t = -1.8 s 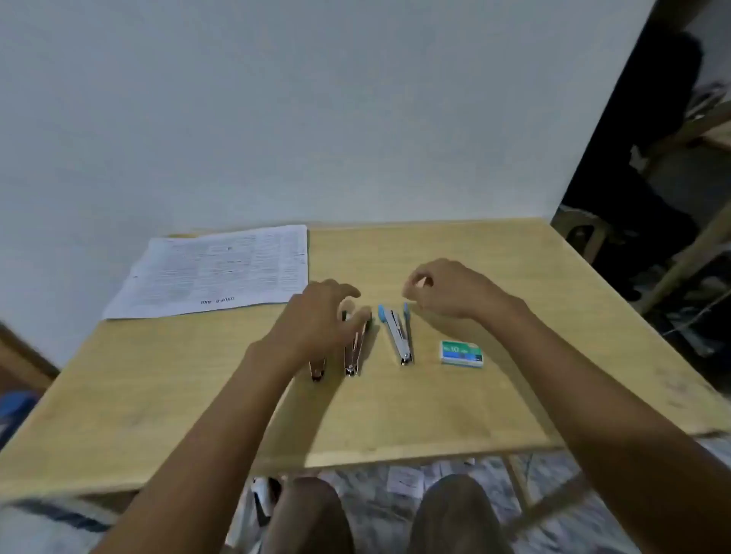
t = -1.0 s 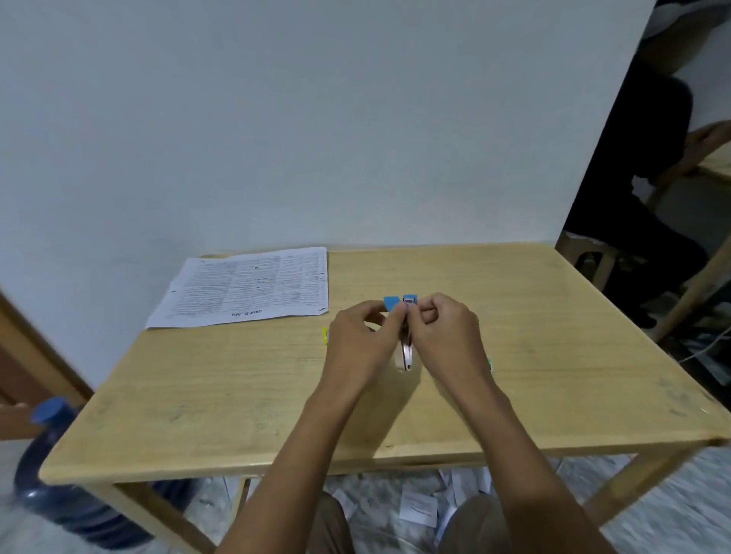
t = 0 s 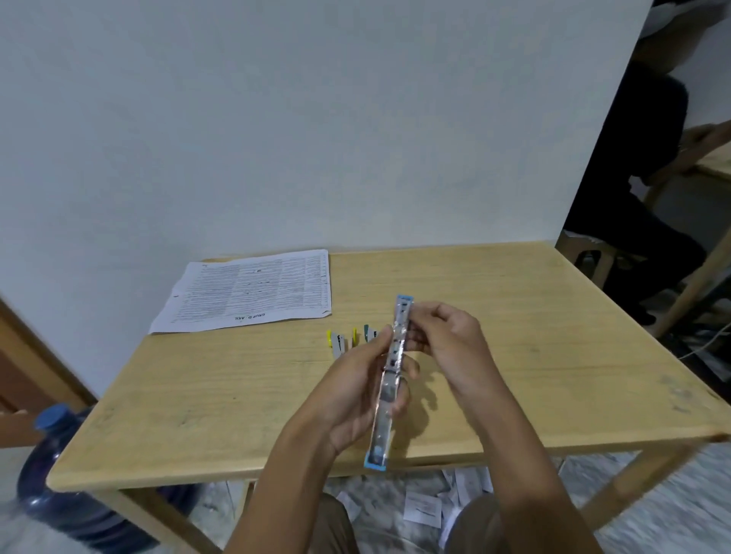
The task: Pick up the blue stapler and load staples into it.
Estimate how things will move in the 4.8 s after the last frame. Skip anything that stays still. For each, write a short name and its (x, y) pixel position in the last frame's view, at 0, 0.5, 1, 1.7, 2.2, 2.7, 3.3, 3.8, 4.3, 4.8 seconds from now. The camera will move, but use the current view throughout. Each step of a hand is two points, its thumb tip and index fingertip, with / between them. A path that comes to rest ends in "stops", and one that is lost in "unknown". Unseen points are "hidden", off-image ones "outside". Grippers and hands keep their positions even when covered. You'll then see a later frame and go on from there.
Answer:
blue stapler: (389, 379) (377, 377) (378, 379) (373, 385) (376, 386) (379, 384) (371, 382) (367, 385) (369, 386) (410, 332)
left hand: (396, 327)/(421, 347) (381, 317)/(400, 341) (378, 321)/(395, 340) (370, 328)/(389, 350) (374, 328)/(394, 346) (383, 324)/(401, 345) (378, 324)/(393, 353) (373, 328)/(396, 344) (374, 336)/(389, 351) (395, 332)/(402, 336)
right hand: (411, 307)/(406, 310) (387, 318)/(384, 305) (390, 337)/(390, 334) (389, 364)/(390, 359) (383, 367)/(382, 362) (388, 338)/(386, 306) (390, 327)/(381, 307) (390, 324)/(372, 328) (396, 331)/(386, 352) (408, 330)/(385, 313)

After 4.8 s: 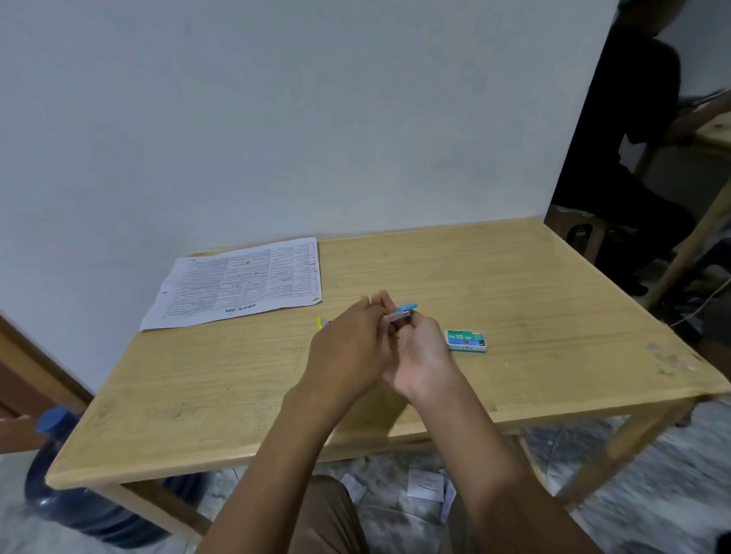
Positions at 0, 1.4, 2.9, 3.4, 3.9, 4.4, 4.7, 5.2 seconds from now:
blue stapler: (399, 314) hidden hidden (385, 344) (380, 348) (366, 383) (381, 377) (372, 371)
small green and blue staple box: (466, 340) (470, 340) (488, 340) (466, 339) (462, 341) (459, 341) (461, 341) (479, 337)
left hand: (383, 315)/(392, 318) (413, 338)/(398, 323) (458, 347)/(444, 328) (413, 339)/(394, 327) (383, 351)/(366, 345) (381, 334)/(375, 348) (396, 324)/(405, 340) (387, 329)/(398, 334)
right hand: (397, 312)/(373, 296) (461, 343)/(463, 328) (487, 349)/(483, 327) (449, 340)/(449, 340) (453, 331)/(455, 331) (455, 327)/(446, 325) (452, 341)/(447, 327) (420, 329)/(429, 322)

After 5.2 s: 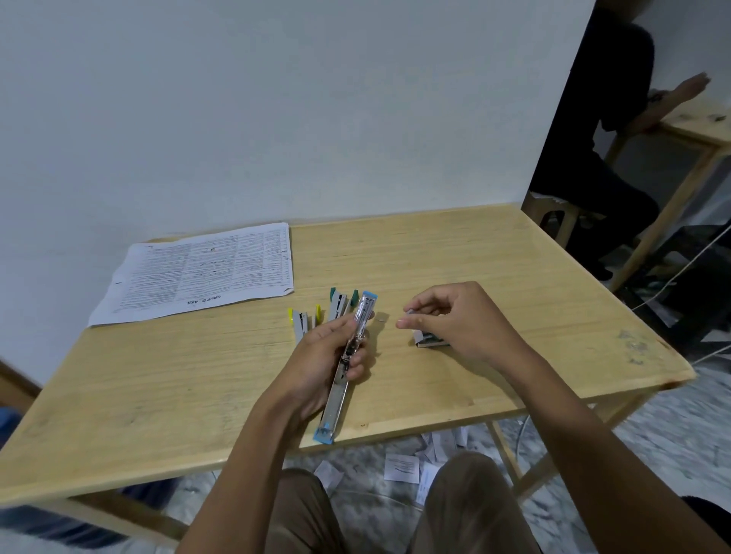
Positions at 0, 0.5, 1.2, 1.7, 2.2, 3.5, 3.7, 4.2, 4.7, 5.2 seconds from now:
blue stapler: (346, 367) (347, 366) (345, 369) (345, 369) (343, 369) (342, 368) (343, 370) (347, 366) (346, 341) (366, 327)
strip of staples: (407, 314) (362, 319) (359, 321) (358, 320) hidden hidden hidden hidden hidden hidden
left hand: (362, 322)/(374, 327) (358, 328)/(381, 321) (355, 329)/(378, 322) (354, 328)/(380, 321) (356, 330)/(379, 327) (353, 328)/(378, 328) (352, 328)/(378, 327) (354, 327)/(375, 320) (345, 320)/(362, 309) (364, 331)/(388, 315)
right hand: (397, 322)/(406, 314) (362, 321)/(357, 317) (357, 322)/(361, 317) (358, 319)/(359, 317) (370, 344)/(355, 337) (366, 321)/(363, 314) (362, 325)/(359, 316) (339, 410)/(341, 373) (354, 393)/(342, 371) (375, 290)/(360, 297)

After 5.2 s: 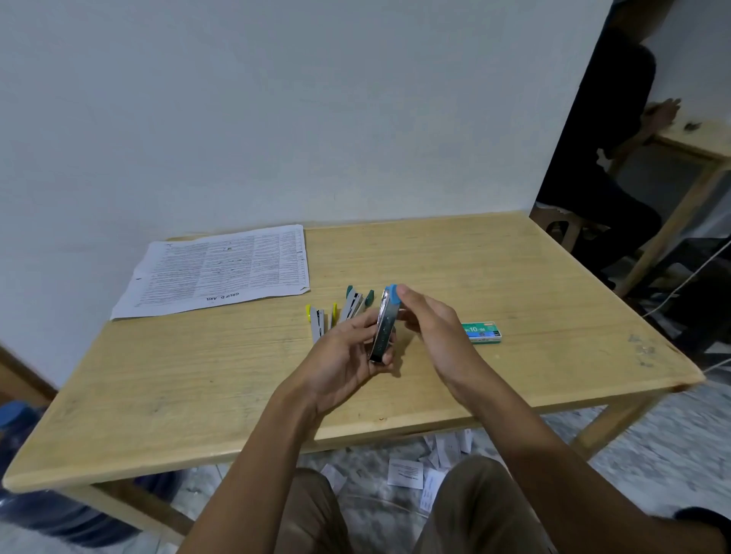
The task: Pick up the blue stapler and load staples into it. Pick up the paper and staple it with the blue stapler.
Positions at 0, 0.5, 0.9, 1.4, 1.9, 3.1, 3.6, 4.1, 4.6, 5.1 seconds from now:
blue stapler: (385, 324) (386, 325) (398, 300) (345, 281) (340, 294) (374, 280) (368, 282) (376, 293) (372, 369) (372, 367)
printed white paper: (219, 271) (219, 271) (219, 271) (221, 269) (211, 266) (229, 239) (272, 233) (296, 262) (302, 302) (300, 305)
left hand: (383, 328)/(406, 314) (383, 321)/(407, 314) (341, 300)/(358, 294) (176, 294)/(109, 325) (137, 270)/(137, 272) (199, 262)/(200, 265) (225, 263)/(230, 262) (303, 293)/(313, 295) (318, 303)/(330, 331) (317, 308)/(322, 342)
right hand: (396, 288)/(379, 296) (395, 287)/(381, 301) (389, 255)/(384, 269) (323, 233)/(318, 274) (316, 252)/(314, 286) (333, 258)/(350, 288) (326, 277)/(346, 295) (337, 285)/(345, 303) (349, 323)/(343, 360) (353, 317)/(338, 338)

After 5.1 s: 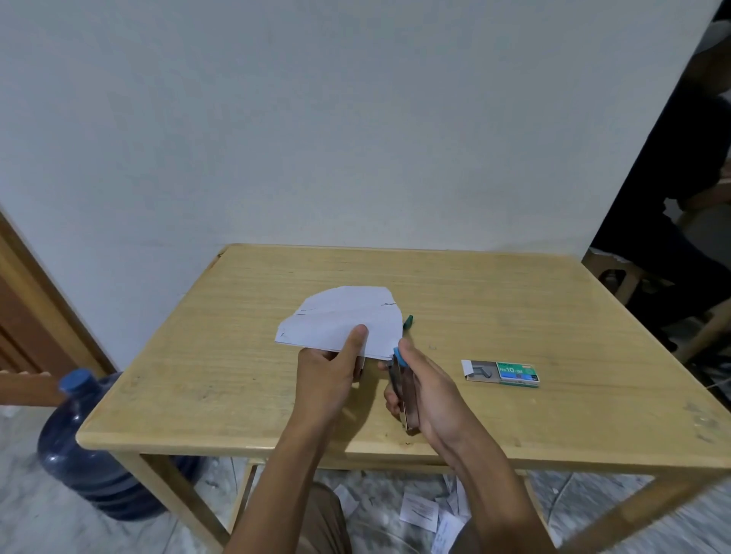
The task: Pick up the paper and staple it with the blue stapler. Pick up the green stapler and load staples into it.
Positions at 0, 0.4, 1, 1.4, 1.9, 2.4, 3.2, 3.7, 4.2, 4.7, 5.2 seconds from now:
blue stapler: (405, 390) (403, 388) (400, 385) (403, 390) (408, 386) (427, 368) (423, 309) (415, 318) (424, 315) (411, 274) (407, 257)
printed white paper: (346, 320) (345, 319) (348, 326) (346, 327) (347, 321) (319, 240) (324, 251) (254, 186) (250, 282) stops
left hand: (360, 326)/(361, 358) (359, 329)/(361, 347) (381, 351)/(377, 360) (356, 335)/(363, 330) (353, 320)/(357, 321) (295, 273)/(304, 278) (301, 252)/(301, 252) (239, 232)/(261, 217) (282, 299)/(274, 306) (396, 343)/(389, 312) (387, 334)/(390, 317)
right hand: (394, 339)/(375, 357) (392, 334)/(373, 354) (390, 337)/(374, 351) (387, 339)/(371, 347) (409, 326)/(381, 349) (423, 326)/(406, 342) (416, 274)/(404, 288) (410, 282)/(397, 295) (424, 287)/(407, 297) (408, 280)/(423, 287) (403, 263)/(418, 268)

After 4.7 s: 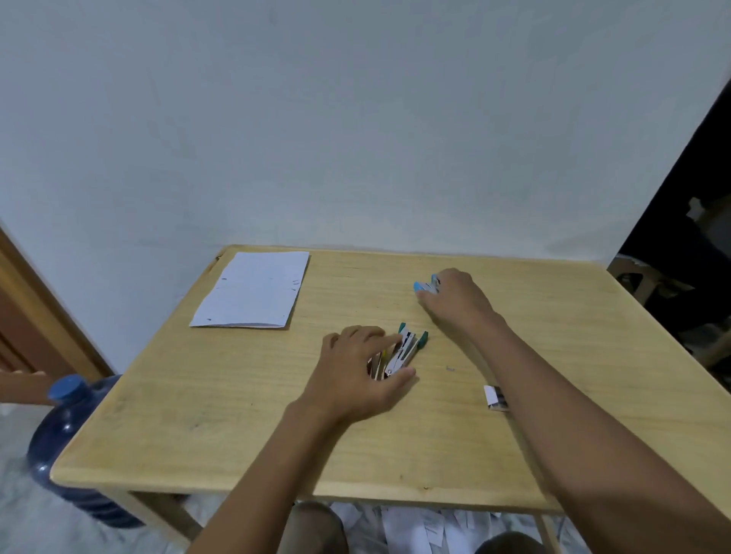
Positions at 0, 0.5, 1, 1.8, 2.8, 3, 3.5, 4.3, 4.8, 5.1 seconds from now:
blue stapler: (427, 287) (422, 265) (422, 271) (428, 275) stops
green stapler: (404, 351) (404, 351) (404, 351) (403, 342) (432, 364) (437, 391) (437, 459) (426, 442) (428, 442) (425, 436)
left hand: (412, 367)/(402, 329) (402, 355)/(403, 334) (396, 353)/(403, 334) (402, 356)/(398, 330) (392, 349)/(393, 350) (397, 377)/(404, 374) (423, 353)/(442, 380) (417, 341)/(432, 364) (406, 336)/(421, 360) (398, 329)/(412, 351)
right hand: (422, 291)/(439, 299) (416, 270)/(432, 276) (414, 281)/(434, 268) (412, 327)/(413, 322) (477, 327)/(459, 341) (472, 319)/(454, 326) (425, 337)/(416, 326) (423, 339)/(422, 324) (424, 370)/(424, 369) (409, 384)/(410, 355)

